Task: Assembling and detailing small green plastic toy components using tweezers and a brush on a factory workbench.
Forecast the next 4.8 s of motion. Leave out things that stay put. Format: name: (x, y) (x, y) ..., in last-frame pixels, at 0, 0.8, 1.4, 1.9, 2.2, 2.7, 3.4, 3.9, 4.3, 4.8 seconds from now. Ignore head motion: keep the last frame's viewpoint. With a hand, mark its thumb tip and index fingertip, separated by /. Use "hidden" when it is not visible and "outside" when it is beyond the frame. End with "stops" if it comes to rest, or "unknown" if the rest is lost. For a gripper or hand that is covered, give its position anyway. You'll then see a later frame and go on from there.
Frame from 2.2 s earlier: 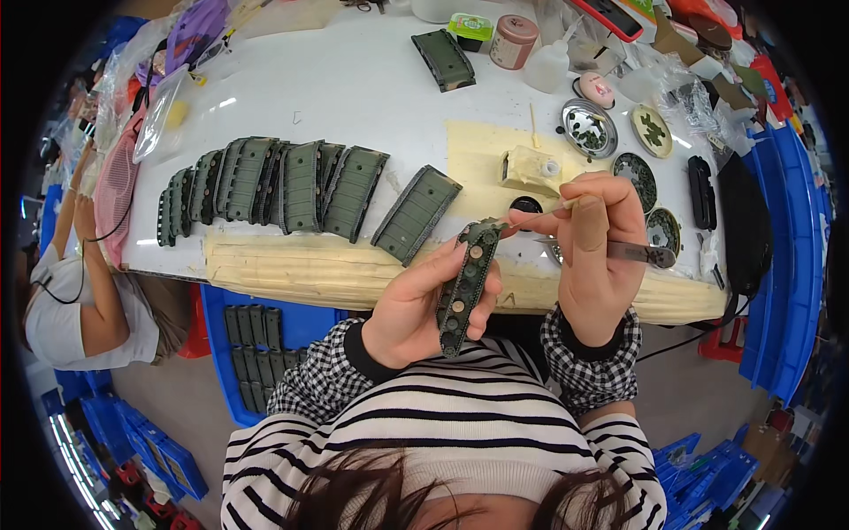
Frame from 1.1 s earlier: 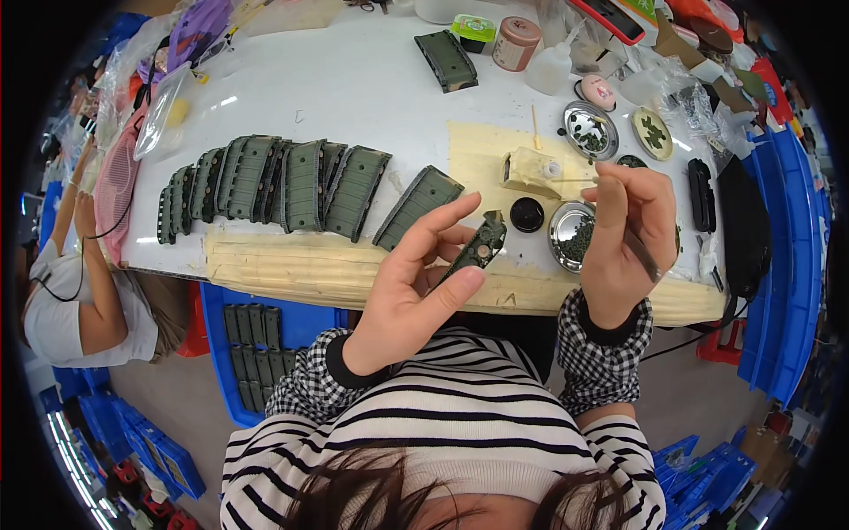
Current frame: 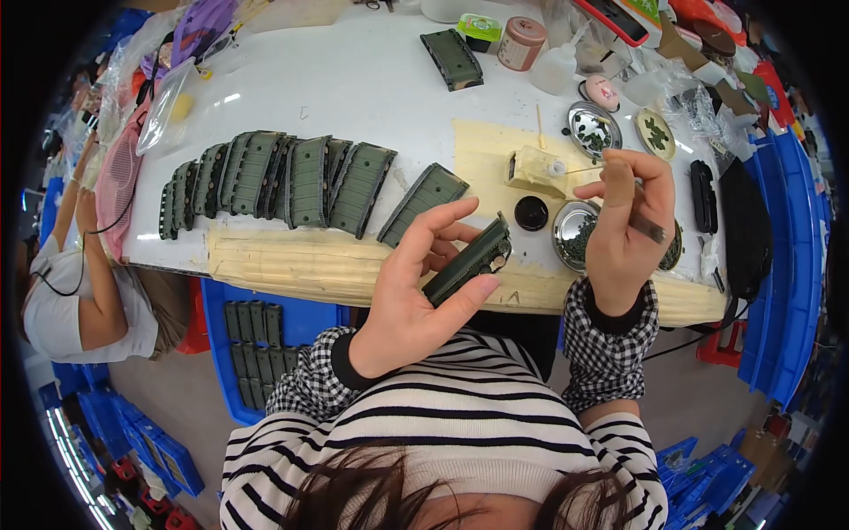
green toy tank chassis: (468, 264) (468, 260) (472, 254) (355, 178) (359, 171) (352, 180) stops
green toy tank chassis: (452, 60) (452, 60) (452, 60) (452, 60) (452, 60) (452, 60) (384, 33) (375, 204) (449, 213) (511, 267)
metal tweezers: (634, 217) (573, 288) (572, 293) (622, 285) (604, 286) (619, 289) (648, 290) (631, 256) (630, 259) (587, 333)
thin glue applicator brush: (586, 168) (563, 158) stops
left hand: (492, 283)/(472, 202) (488, 279)/(474, 217) (467, 267)/(473, 230) (375, 190)/(335, 136) (373, 183)/(346, 149) (396, 47)/(376, 17) (371, 48)/(360, 7) (383, 276)/(400, 151) (458, 207)/(451, 155) (502, 233)/(518, 267)
right hand: (606, 166)/(602, 162) (514, 247)/(517, 222) (513, 252)/(524, 221) (582, 236)/(581, 229) (562, 250)/(564, 245) (582, 257)/(580, 252) (647, 277)/(626, 251) (600, 239)/(602, 232) (599, 240)/(601, 234) (538, 302)/(538, 278)

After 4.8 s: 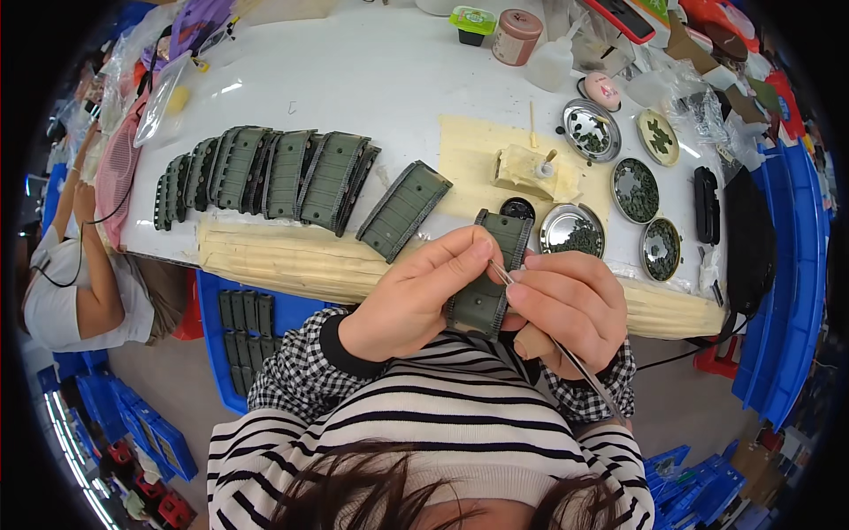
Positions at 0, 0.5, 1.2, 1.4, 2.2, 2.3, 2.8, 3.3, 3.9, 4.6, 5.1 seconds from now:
green toy tank chassis: (491, 272) (486, 268) (482, 268) (483, 266) (445, 234) (434, 230) (425, 242) (431, 236) stops
metal tweezers: (562, 347) (586, 296) (578, 293) (579, 295) (616, 260) (596, 247) (579, 242) (579, 313) (570, 308) (563, 319) (560, 323)
left hand: (477, 237)/(493, 274) (471, 235)/(483, 275) (463, 234)/(478, 271) (463, 235)/(480, 268) (452, 244)/(427, 159) (445, 242)/(426, 164) (428, 237)/(438, 191) (426, 222)/(432, 184) unknown
right hand: (514, 311)/(511, 287) (536, 287)/(523, 264) (535, 287)/(515, 263) (532, 285)/(513, 262) (583, 237)/(561, 228) (559, 228)/(549, 223) (538, 225)/(536, 220) (542, 299)/(523, 279) (526, 288)/(510, 271) (511, 296)/(505, 277) (507, 306)/(508, 281)

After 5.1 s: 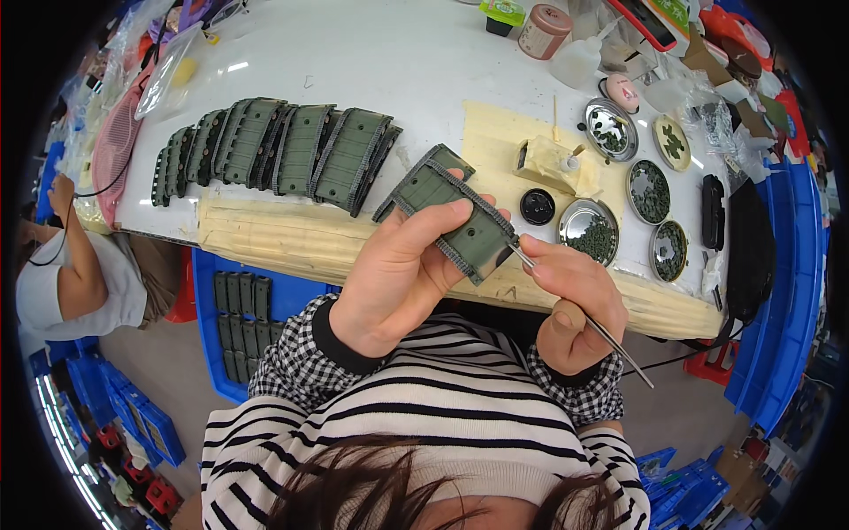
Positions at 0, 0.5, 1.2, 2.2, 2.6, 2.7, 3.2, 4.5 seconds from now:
green toy tank chassis: (455, 219) (458, 220) (458, 193) (469, 202) (474, 206) (474, 206) (472, 211) (453, 209)
metal tweezers: (584, 315) (573, 323) (611, 322) (591, 324) (603, 323) (601, 322) (592, 330) (638, 271)
left hand: (456, 204)/(465, 174) (453, 205)/(468, 177) (400, 159)/(448, 127) unknown
right hand: (531, 295)/(536, 270) (517, 307)/(533, 274) (582, 337)/(574, 279) (538, 304)/(548, 271) (545, 313)/(552, 274) (548, 307)/(552, 271) (544, 305)/(549, 277) (610, 246)/(609, 238)

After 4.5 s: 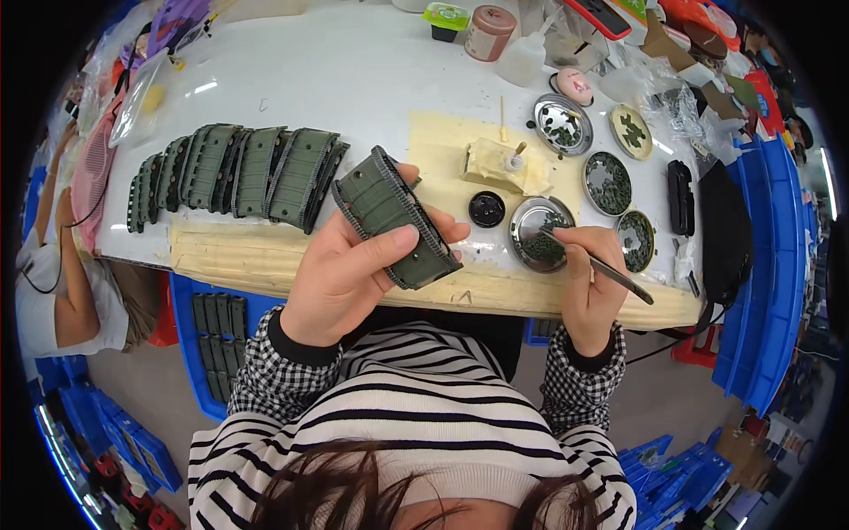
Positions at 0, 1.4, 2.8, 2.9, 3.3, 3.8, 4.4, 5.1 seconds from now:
green toy tank chassis: (395, 219) (453, 268) (420, 236) (399, 213) (381, 209) (396, 201) (404, 202) (405, 206)
metal tweezers: (597, 264) (523, 328) (588, 268) (569, 250) (552, 240) (538, 323) (524, 316) (521, 320)
left hand: (411, 231)/(404, 157) (449, 234)/(454, 268) (401, 220)/(416, 167) (371, 207)/(372, 142) (342, 195)/(349, 140) (361, 191)/(368, 141) (371, 193)/(375, 142) (373, 197)/(379, 148)
right hand: (565, 242)/(564, 233) (472, 333)/(478, 281) (544, 242)/(527, 231) (532, 226)/(520, 218) (510, 218)/(508, 214) (505, 310)/(479, 280) (476, 291)/(458, 268) (468, 299)/(457, 273)

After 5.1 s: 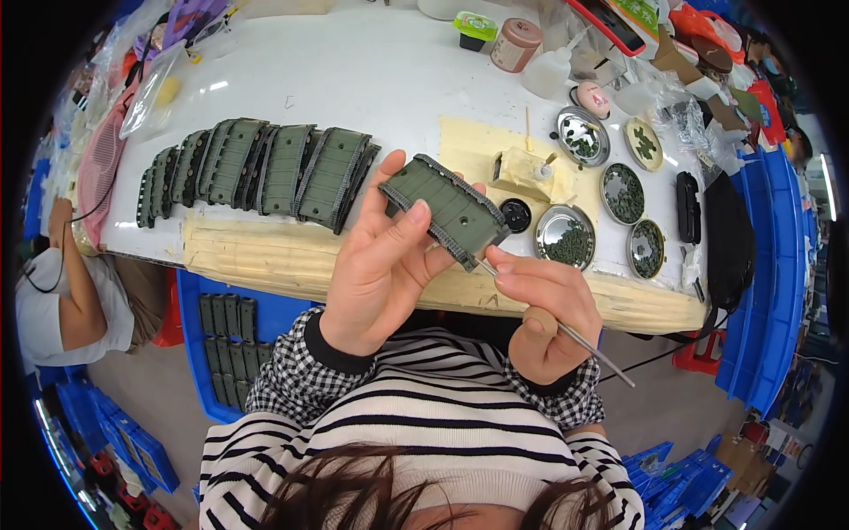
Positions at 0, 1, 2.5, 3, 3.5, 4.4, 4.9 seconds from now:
green toy tank chassis: (444, 211) (463, 221) (480, 217) (484, 217) (481, 219) (487, 338) (454, 284)
metal tweezers: (557, 322) (593, 382) (593, 344) (589, 344) (582, 346) (643, 336) (633, 174)
left hand: (415, 200)/(418, 151) (403, 189)/(459, 183) (436, 189)/(456, 145) (443, 190)/(461, 143) (440, 192)/(459, 146) (473, 360)/(506, 321) (456, 292)/(472, 245)
right hand: (505, 302)/(499, 276) (593, 435)/(570, 355) (533, 332)/(555, 289) (528, 333)/(548, 286) (528, 327)/(540, 286) (589, 321)/(601, 282) (626, 176)/(628, 167)

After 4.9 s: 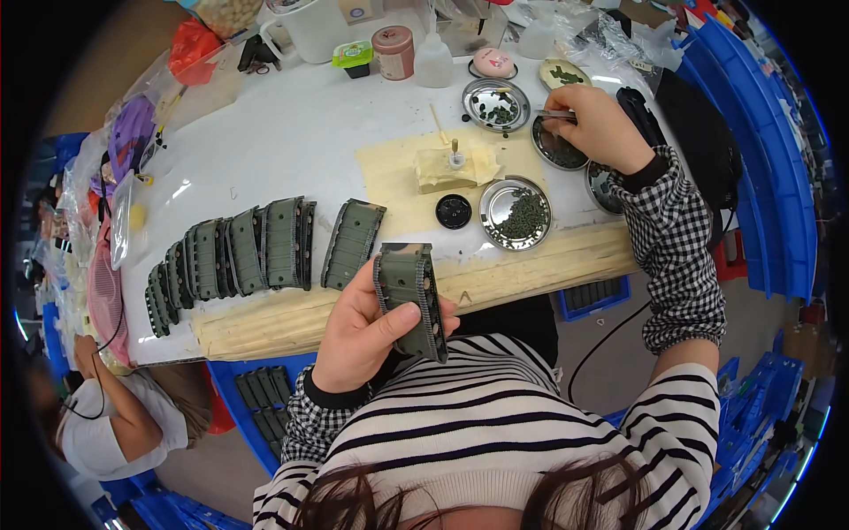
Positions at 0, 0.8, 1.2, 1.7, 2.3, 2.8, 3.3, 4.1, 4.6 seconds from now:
green toy tank chassis: (410, 299) (400, 290) (407, 291) (411, 282) (403, 277) (405, 276) (414, 280) (421, 282) (413, 285)
metal tweezers: (562, 115) (593, 134) (567, 115) (628, 148) (489, 291) (486, 287) (475, 306) (519, 296) (613, 235)
left hand: (410, 307)/(417, 257) (395, 297)/(402, 257) (412, 298)/(411, 249) (420, 295)/(373, 214) (407, 275)/(425, 274) (412, 286)/(355, 210) (425, 294)/(377, 219) stops
right hand: (556, 121)/(555, 111) (565, 137)/(566, 126) (546, 129)/(552, 123) (583, 137)/(571, 122) (430, 279)/(424, 264) (442, 235)/(437, 219) (457, 243)/(439, 227) (462, 252)/(446, 231) (568, 201)/(572, 182)

